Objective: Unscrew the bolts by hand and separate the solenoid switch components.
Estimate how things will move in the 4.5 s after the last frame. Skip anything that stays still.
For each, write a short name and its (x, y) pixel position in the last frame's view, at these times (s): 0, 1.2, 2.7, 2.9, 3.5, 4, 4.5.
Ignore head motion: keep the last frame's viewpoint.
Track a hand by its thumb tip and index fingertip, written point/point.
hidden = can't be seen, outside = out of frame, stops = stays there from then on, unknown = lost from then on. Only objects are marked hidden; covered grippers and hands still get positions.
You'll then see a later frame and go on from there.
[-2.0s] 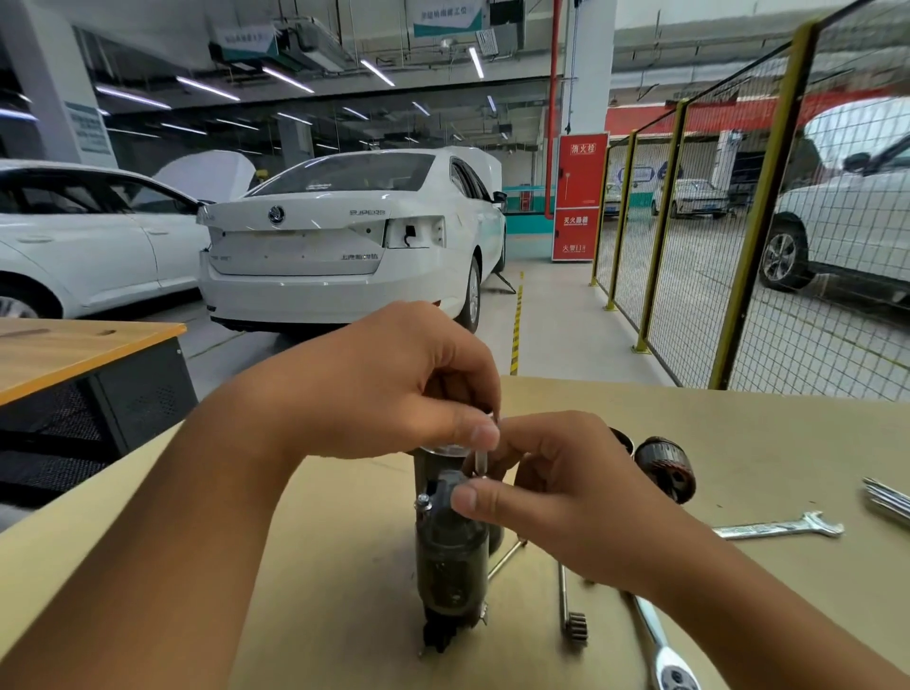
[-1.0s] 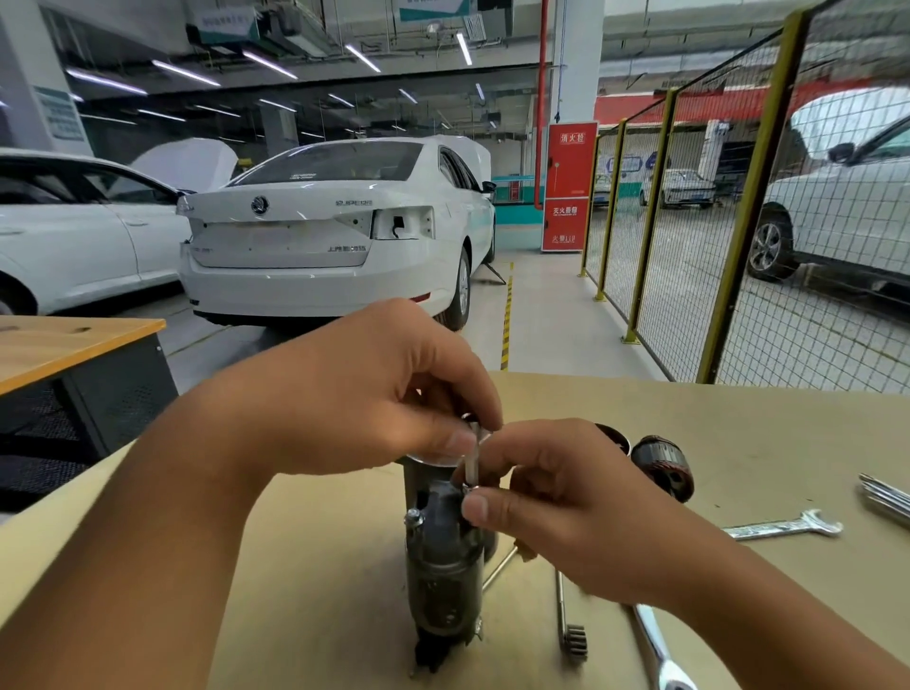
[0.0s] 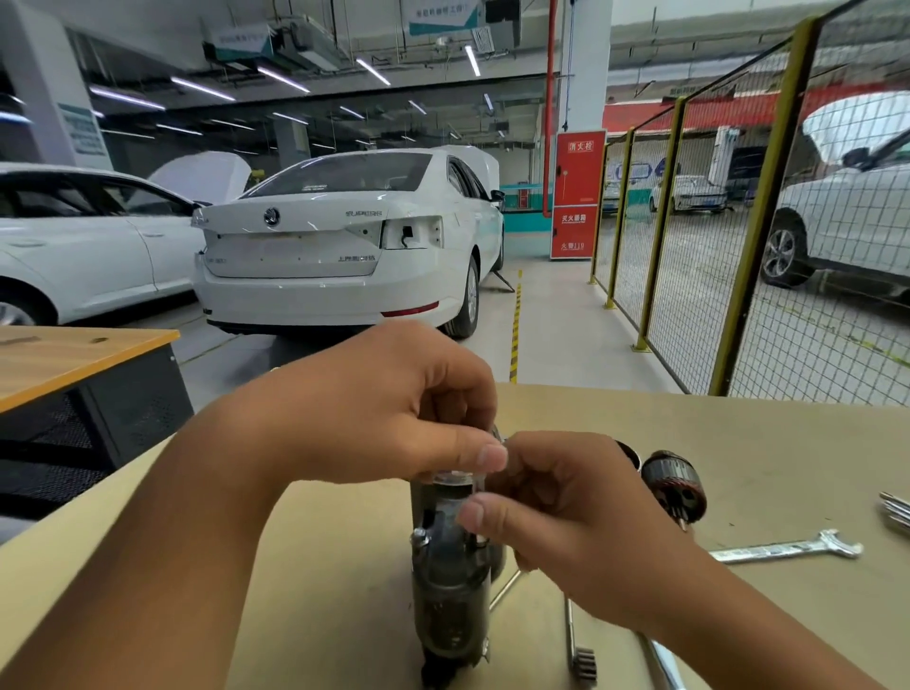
left hand: (499, 455)/(488, 443) (492, 458)/(492, 449) (486, 460)/(508, 456) (526, 475)/(515, 454) (504, 468)/(507, 461) (521, 474)/(501, 456) (493, 461)/(507, 447)
right hand: (465, 506)/(488, 515) (458, 525)/(466, 516) (465, 510)/(474, 518) (456, 525)/(483, 526) (462, 531)/(476, 522) (451, 540)/(466, 513) (459, 530)/(473, 511)

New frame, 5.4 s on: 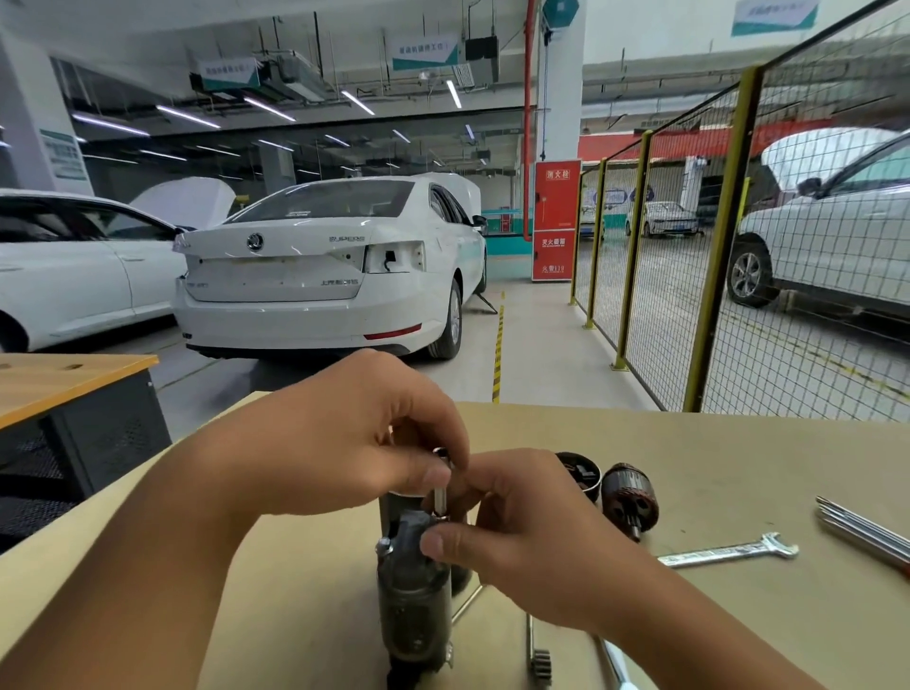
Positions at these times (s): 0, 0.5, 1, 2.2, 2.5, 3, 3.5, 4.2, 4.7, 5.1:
chrome socket extension bar: (441, 488) (440, 490) (437, 491) (407, 466) (401, 461) (417, 471) (380, 504) (383, 515) (374, 510) (387, 490)
ratchet wrench with dark green handle: (616, 663) (616, 663) (616, 663) (616, 663) (616, 663) (616, 663) (616, 663) (616, 663) (602, 656) (606, 493)
short solenoid bolt: (441, 521) (440, 521) hidden (434, 542) (438, 503) (471, 569) (498, 624) (470, 612) stops
left hand: (443, 478)/(465, 472) (442, 467)/(455, 466) (460, 465)/(451, 466) (430, 434)/(414, 428) (420, 428)/(410, 423) (439, 437)/(434, 427) (409, 467)/(404, 461) (405, 472)/(414, 466) (374, 475)/(388, 455) (397, 493)/(397, 475)
right hand: (424, 539)/(433, 527) (425, 543)/(438, 520) (425, 516)/(440, 524) (433, 556)/(437, 548) (446, 501)/(439, 505) (507, 568)/(492, 566) (485, 595)/(472, 580) (590, 476)/(588, 480) (575, 616)/(565, 550) (648, 481)/(596, 412)

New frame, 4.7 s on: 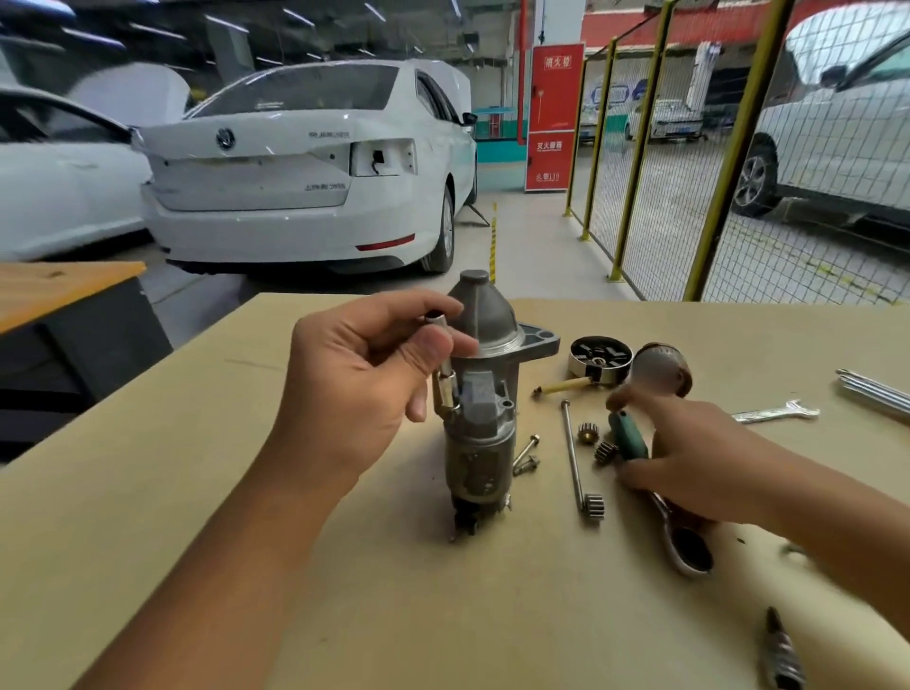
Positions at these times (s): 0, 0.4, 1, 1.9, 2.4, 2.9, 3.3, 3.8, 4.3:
chrome socket extension bar: (442, 364) (452, 346) (452, 337) (455, 341) (452, 341) (453, 342) (444, 341) stops
ratchet wrench with dark green handle: (654, 491) (715, 320) (569, 321) (534, 304) (536, 298) (538, 291) (504, 307) (505, 290) (485, 278)
left hand: (442, 329)/(452, 311) (463, 349)/(462, 331) (463, 354)/(468, 310) (469, 357)/(477, 311) (466, 351)/(476, 308) (471, 348)/(479, 308) (466, 346)/(472, 318) (466, 355)/(469, 345) (468, 360)/(475, 344)
right hand: (613, 469)/(603, 416) (727, 324)/(671, 262) (566, 333)/(617, 353) (525, 325)/(465, 251) unknown

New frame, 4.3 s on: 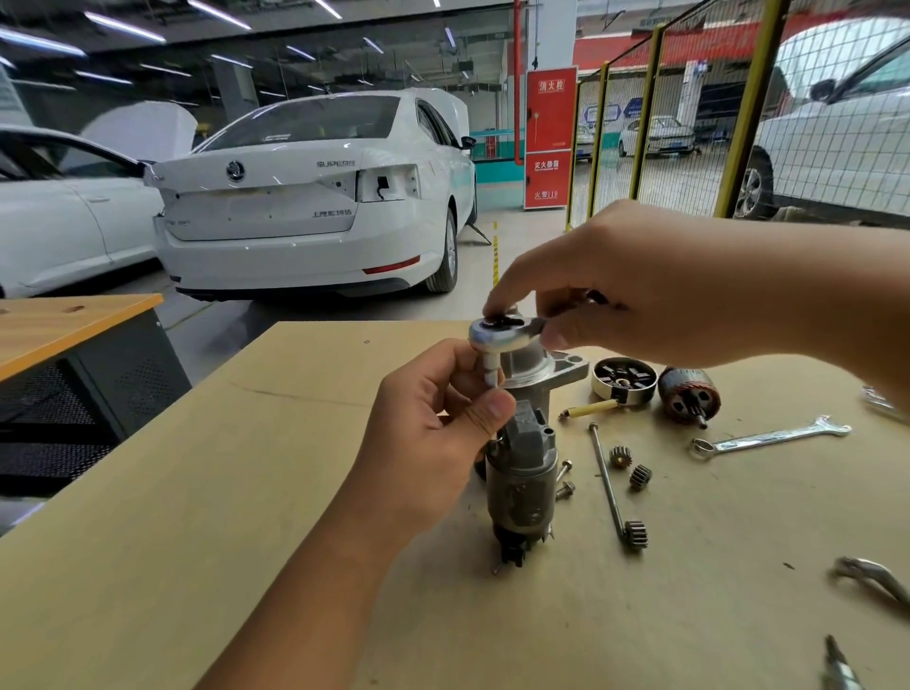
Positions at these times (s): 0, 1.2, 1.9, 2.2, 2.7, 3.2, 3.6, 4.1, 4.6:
ratchet wrench with dark green handle: (547, 322) (620, 265) (771, 539) (771, 539) hidden hidden hidden hidden hidden
left hand: (512, 392)/(522, 379) (502, 401)/(509, 389) (511, 394)/(516, 390) (533, 404)/(507, 375) (493, 394)/(517, 395) (490, 401)/(503, 394) (497, 398)/(502, 386) (504, 395)/(499, 388) (507, 392)/(503, 378)
right hand: (532, 341)/(470, 304) (583, 295)/(581, 252) (613, 395)/(630, 386) (436, 355)/(457, 355) (484, 330)/(485, 336) (488, 330)/(479, 355) stops

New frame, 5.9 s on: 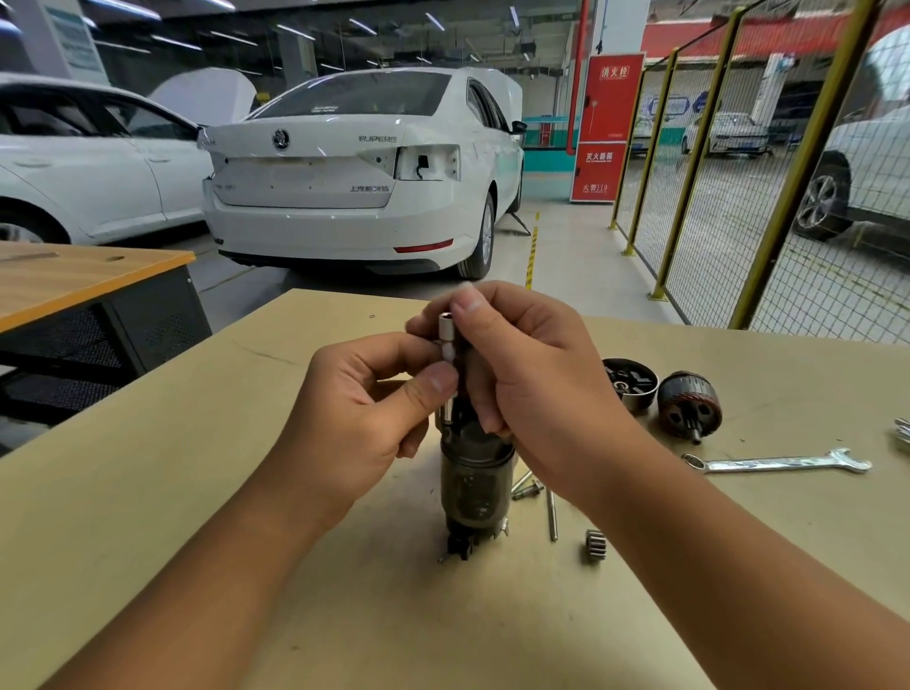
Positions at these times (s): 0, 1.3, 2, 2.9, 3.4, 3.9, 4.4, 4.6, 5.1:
left hand: (452, 373)/(470, 367) (451, 379)/(470, 369) (446, 371)/(469, 359) (455, 381)/(455, 378) (453, 380)/(464, 368) (463, 388)/(467, 371) (447, 376)/(470, 379) (453, 379)/(461, 383) (458, 388)/(465, 379)
right hand: (456, 296)/(432, 329) (463, 300)/(439, 334) (464, 300)/(440, 337) (442, 312)/(435, 333) (457, 303)/(434, 331) (436, 318)/(442, 339) (464, 302)/(435, 331) (445, 307)/(443, 333) (450, 303)/(443, 342)

